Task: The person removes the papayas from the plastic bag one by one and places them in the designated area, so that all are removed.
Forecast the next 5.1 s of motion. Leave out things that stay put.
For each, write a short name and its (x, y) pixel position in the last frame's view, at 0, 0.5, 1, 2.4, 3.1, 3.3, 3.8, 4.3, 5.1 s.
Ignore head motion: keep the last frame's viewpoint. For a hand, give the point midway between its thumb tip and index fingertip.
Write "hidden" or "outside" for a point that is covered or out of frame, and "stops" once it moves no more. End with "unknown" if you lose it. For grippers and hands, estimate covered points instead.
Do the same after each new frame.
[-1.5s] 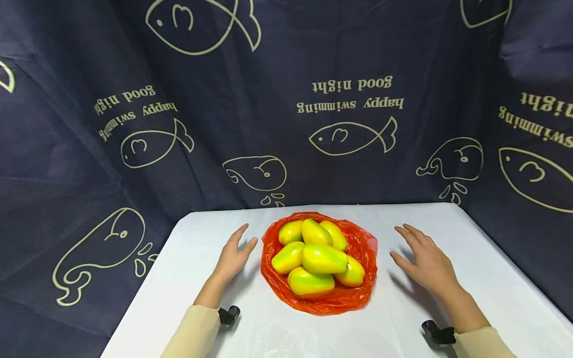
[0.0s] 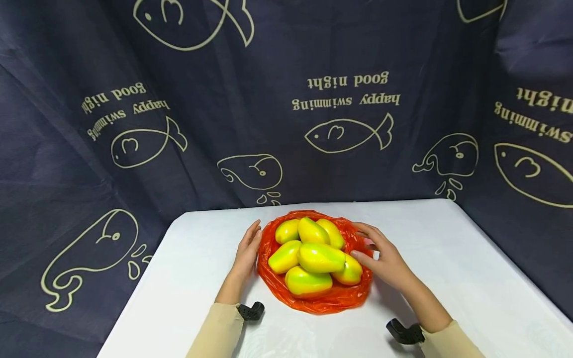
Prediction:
yellow-green papaya: (321, 258) (321, 258) (321, 258) (321, 255) (336, 243) (343, 238) (356, 230) (362, 226) (384, 225)
right hand: (353, 239) (339, 243) (330, 249) (323, 255) (340, 242) (348, 238) (360, 231) (369, 227) (391, 225)

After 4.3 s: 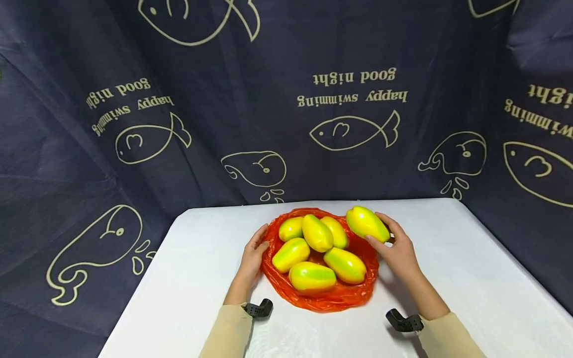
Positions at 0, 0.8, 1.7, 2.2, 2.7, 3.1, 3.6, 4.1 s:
yellow-green papaya: (367, 225) (389, 224) (400, 227) (400, 227) (399, 228) (397, 229) stops
right hand: (374, 226) (396, 224) (409, 228) (408, 228) (407, 229) stops

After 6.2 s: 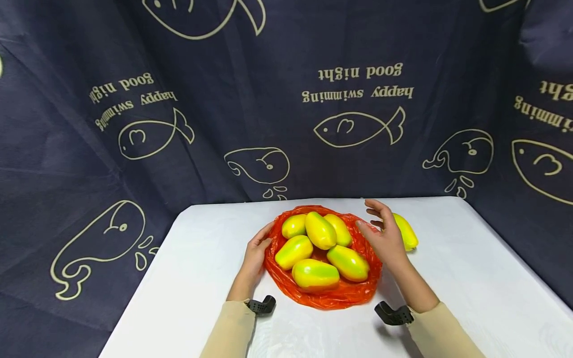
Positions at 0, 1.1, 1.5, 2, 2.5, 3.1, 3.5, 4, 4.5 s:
yellow-green papaya: (321, 231) (321, 231) (321, 231) (319, 230) (320, 229) (324, 226) (327, 224) (340, 216) (356, 214)
right hand: (364, 212) (328, 224) (323, 226) (320, 230) (322, 230) (326, 227) (331, 223) (346, 217) (363, 214)

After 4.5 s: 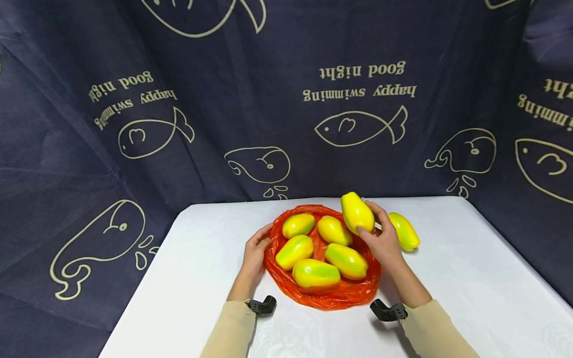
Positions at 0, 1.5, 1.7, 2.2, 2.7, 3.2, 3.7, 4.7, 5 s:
yellow-green papaya: (357, 214) (415, 215) (423, 215) (433, 224) (434, 229) (431, 232) (430, 232) (435, 231) (439, 231)
right hand: (364, 214) (423, 215) (432, 216) (441, 223) (442, 229) (441, 232) (440, 231) (445, 229) (445, 224)

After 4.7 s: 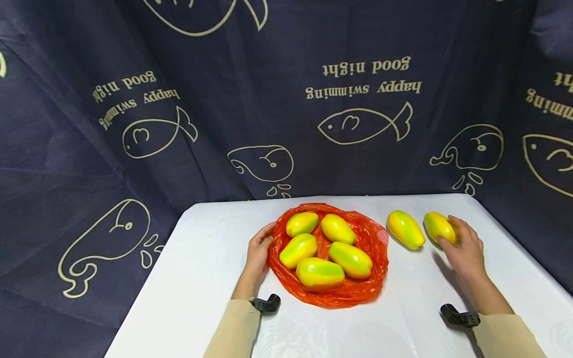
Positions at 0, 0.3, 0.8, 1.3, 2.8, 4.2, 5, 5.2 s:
yellow-green papaya: (350, 260) (350, 260) (350, 260) (350, 260) (350, 260) (355, 253) (379, 244) (384, 245)
right hand: (450, 227) (451, 222) (415, 220) (370, 236) (348, 259) (356, 252) (381, 244) (387, 244)

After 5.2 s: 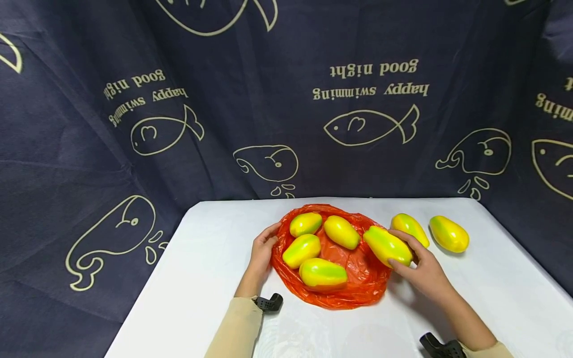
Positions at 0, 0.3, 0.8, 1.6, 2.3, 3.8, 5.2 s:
yellow-green papaya: (388, 248) (399, 249) (421, 255) (452, 265) (466, 270) stops
right hand: (391, 246) (403, 247) (427, 251) (457, 260) (473, 260) (478, 252) (380, 247)

